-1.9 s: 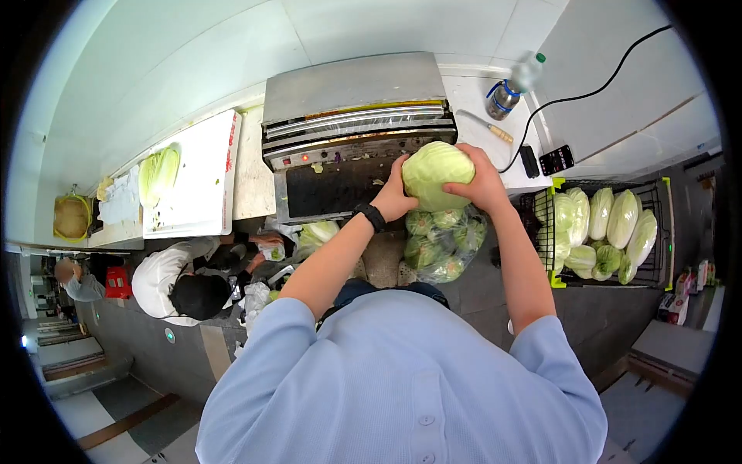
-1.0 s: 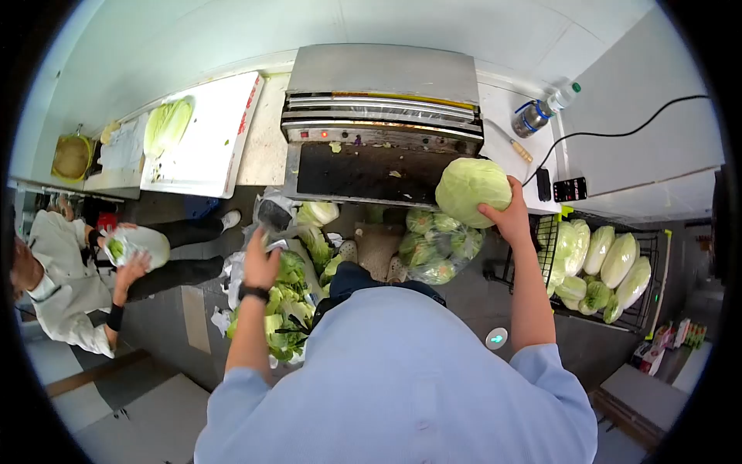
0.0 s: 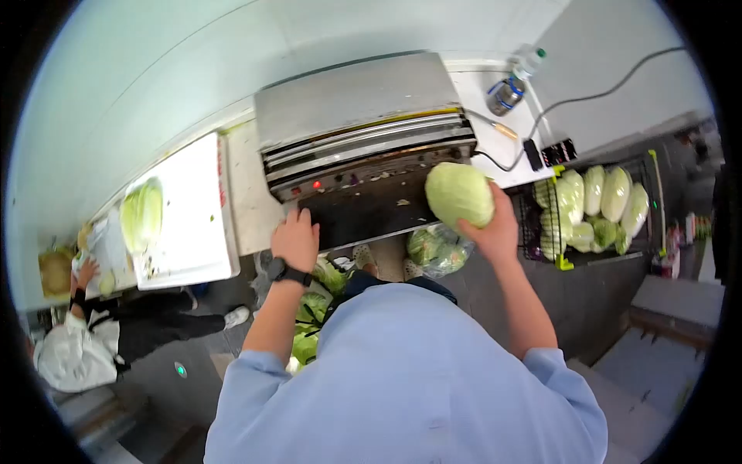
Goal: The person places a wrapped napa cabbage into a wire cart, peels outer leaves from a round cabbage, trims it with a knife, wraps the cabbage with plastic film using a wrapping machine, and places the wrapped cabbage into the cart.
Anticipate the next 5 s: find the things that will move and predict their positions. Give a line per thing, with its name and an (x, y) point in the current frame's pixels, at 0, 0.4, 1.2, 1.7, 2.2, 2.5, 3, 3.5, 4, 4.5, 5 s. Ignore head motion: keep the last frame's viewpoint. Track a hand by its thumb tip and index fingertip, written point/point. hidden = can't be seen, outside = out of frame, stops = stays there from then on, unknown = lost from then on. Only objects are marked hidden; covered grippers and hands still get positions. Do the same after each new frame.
round green cabbage: (459, 195) (425, 217) (421, 210) (401, 207) (417, 201) (411, 200) stops
wooden-handled knife: (493, 123) (493, 123) (493, 123) (493, 123) (489, 121) (490, 126) (435, 199) (429, 208) stops
left hand: (322, 226)/(311, 215) (400, 197)/(396, 195) (401, 189)/(390, 179) (404, 204)/(358, 168) (411, 190)/(391, 168) (411, 187)/(389, 164) (413, 188)/(395, 165) (412, 189)/(393, 166) (414, 190)/(397, 168) (418, 189)/(400, 165) (409, 190)/(392, 167)
right hand: (462, 221)/(489, 181) (426, 251)/(448, 213) (437, 236)/(458, 191) (413, 238)/(425, 197) (503, 131)/(504, 129) (500, 135)/(505, 131) (450, 223)/(447, 227) (443, 227)/(446, 228) (440, 225)/(445, 225) (445, 227)/(451, 228) (446, 225)/(452, 225)

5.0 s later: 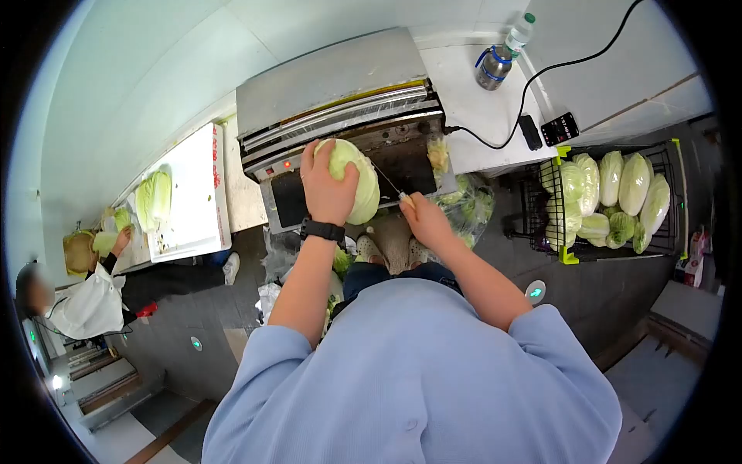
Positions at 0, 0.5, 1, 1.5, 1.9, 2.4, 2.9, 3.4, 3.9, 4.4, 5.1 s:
round green cabbage: (350, 181) (348, 181) (398, 180) (406, 183) (388, 168) (326, 60) (322, 64) (326, 75) stops
wooden-handled knife: (394, 188) (481, 98) (470, 80) stops
left hand: (348, 166)/(331, 144) (345, 169)/(330, 145) (355, 171)/(350, 149) (376, 175)/(373, 172) (356, 160)/(348, 156) (296, 60)/(294, 68) (296, 64)/(283, 59) (301, 73)/(289, 67) (298, 69)/(294, 61) (160, 99)/(177, 73) unknown
right hand: (405, 204)/(415, 204) (492, 118)/(500, 103) (401, 200)/(433, 163) (437, 171)/(439, 161) (399, 172)/(416, 139) (326, 48)/(339, 31) (324, 67)/(341, 36) (339, 76)/(347, 41) (340, 83)/(355, 45) (373, 60)/(391, 35) (411, 110)/(418, 103)

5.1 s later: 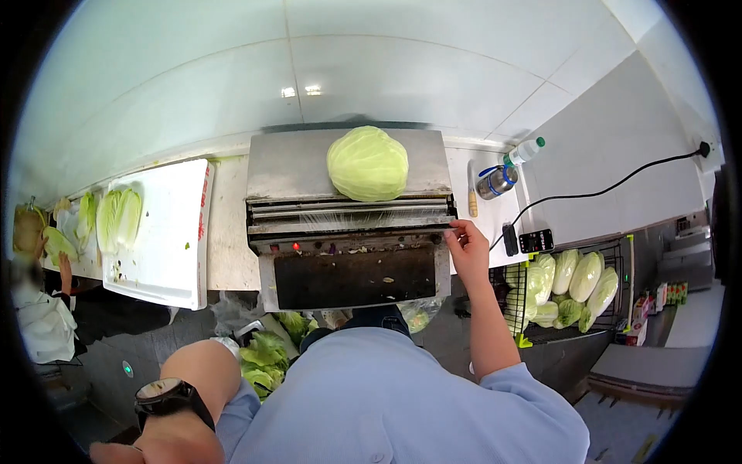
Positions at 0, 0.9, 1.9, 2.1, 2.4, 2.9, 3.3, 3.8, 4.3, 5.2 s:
clear plastic wrap film: (359, 219) (369, 218) (368, 215) (371, 214) (377, 240) (374, 151) (362, 150) (360, 162) (371, 165) (365, 169)
right hand: (446, 233)/(451, 226) (457, 218)/(453, 212) (445, 208)/(444, 201) (445, 212)/(446, 209) (465, 245)/(468, 241) (504, 115)/(505, 119) (423, 98)/(427, 103) (417, 129)/(420, 126) (431, 131)/(433, 129) (385, 124)/(399, 137)

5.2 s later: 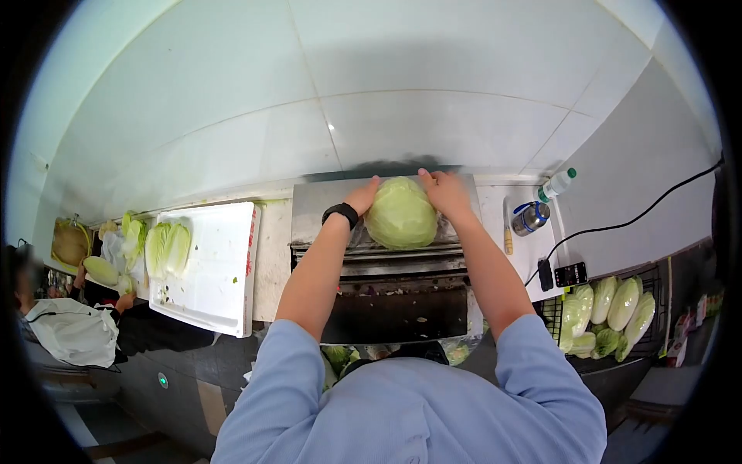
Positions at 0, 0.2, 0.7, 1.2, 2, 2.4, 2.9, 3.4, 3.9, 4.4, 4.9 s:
round green cabbage: (401, 212) (401, 213) (400, 213) (401, 213) (403, 265) (403, 316) (405, 313) (405, 353) (432, 385) (475, 435) (485, 452)
clear plastic wrap film: (401, 215) (401, 217) (400, 217) (402, 216) (404, 267) (409, 301) (408, 303) (405, 356) (421, 409) (478, 462) outside
left hand: (378, 175)/(373, 195) (373, 178)/(372, 201) (370, 186)/(354, 196) (378, 188)/(365, 200) (391, 260)/(366, 247) (396, 319)/(367, 298) (399, 317)/(370, 299) (394, 351)/(373, 340) (391, 443)/(385, 409) outside/(465, 462) outside
right hand: (415, 175)/(431, 184) (419, 178)/(423, 197) (423, 178)/(423, 191) (420, 183)/(433, 184) (409, 254)/(423, 235) (412, 309)/(426, 287) (415, 309)/(426, 289) (420, 342)/(421, 332) (457, 380)/(429, 376) (506, 442)/(484, 434) (511, 460)/(489, 454)

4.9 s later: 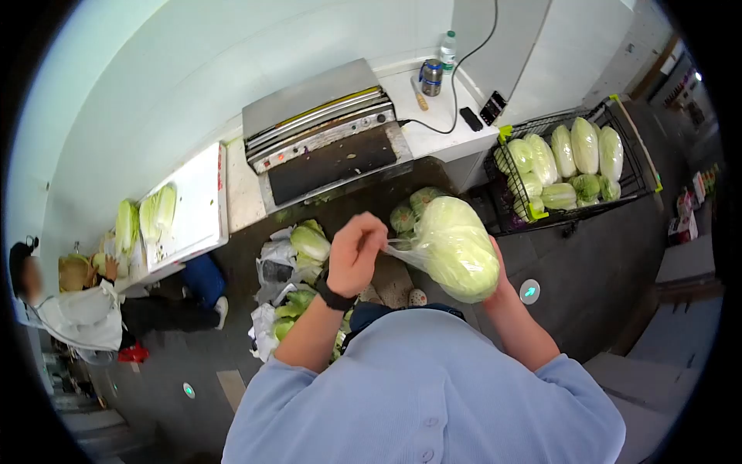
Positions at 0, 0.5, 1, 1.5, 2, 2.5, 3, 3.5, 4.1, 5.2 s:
round green cabbage: (456, 248) (444, 245) (440, 245) (434, 241) (413, 241) (358, 233) (371, 249) (402, 253) (361, 242) (247, 258)
clear plastic wrap film: (444, 248) (434, 246) (440, 245) (434, 241) (413, 241) (376, 236) (389, 250) (402, 253) (361, 242) (247, 258)
left hand: (380, 232)/(382, 231) (388, 246)/(382, 243) (384, 198)/(384, 182) (418, 248)/(399, 199) (396, 238)/(373, 195) (303, 239)/(338, 214) (310, 246)/(357, 224) (339, 248)/(376, 226) (320, 247)/(320, 224) (222, 284)/(227, 271)
right hand: (481, 230)/(446, 225) (463, 222)/(427, 221) (467, 223)/(434, 222) (462, 222)/(426, 218) (449, 224)/(436, 206) (450, 259)/(453, 197) (436, 218)/(441, 218) (416, 172)/(403, 184) (382, 201)/(368, 197) (244, 237)/(249, 237)

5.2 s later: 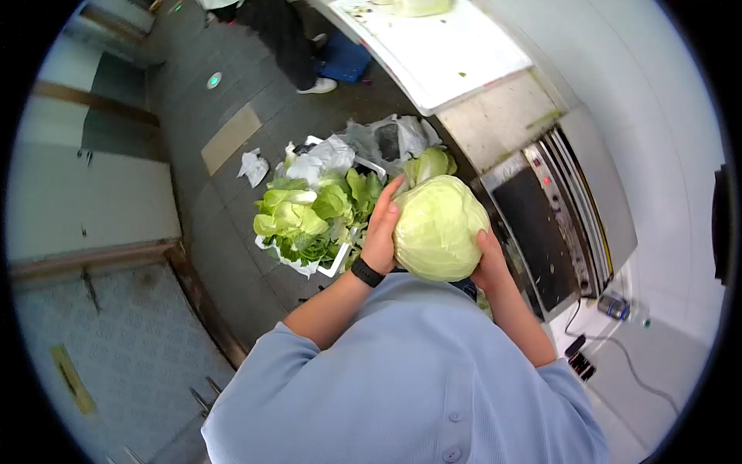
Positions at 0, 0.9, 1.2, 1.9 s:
round green cabbage: (441, 229) (484, 404) (465, 454) (504, 458)
clear plastic wrap film: (441, 229) (484, 404) (465, 454) (504, 458)
left hand: (391, 200)/(408, 185) (510, 368)/(502, 375) (492, 440)/(480, 442) (519, 447)/(518, 440)
right hand: (473, 233)/(462, 203) (486, 428)/(508, 403) outside/(475, 454) outside/(511, 459)

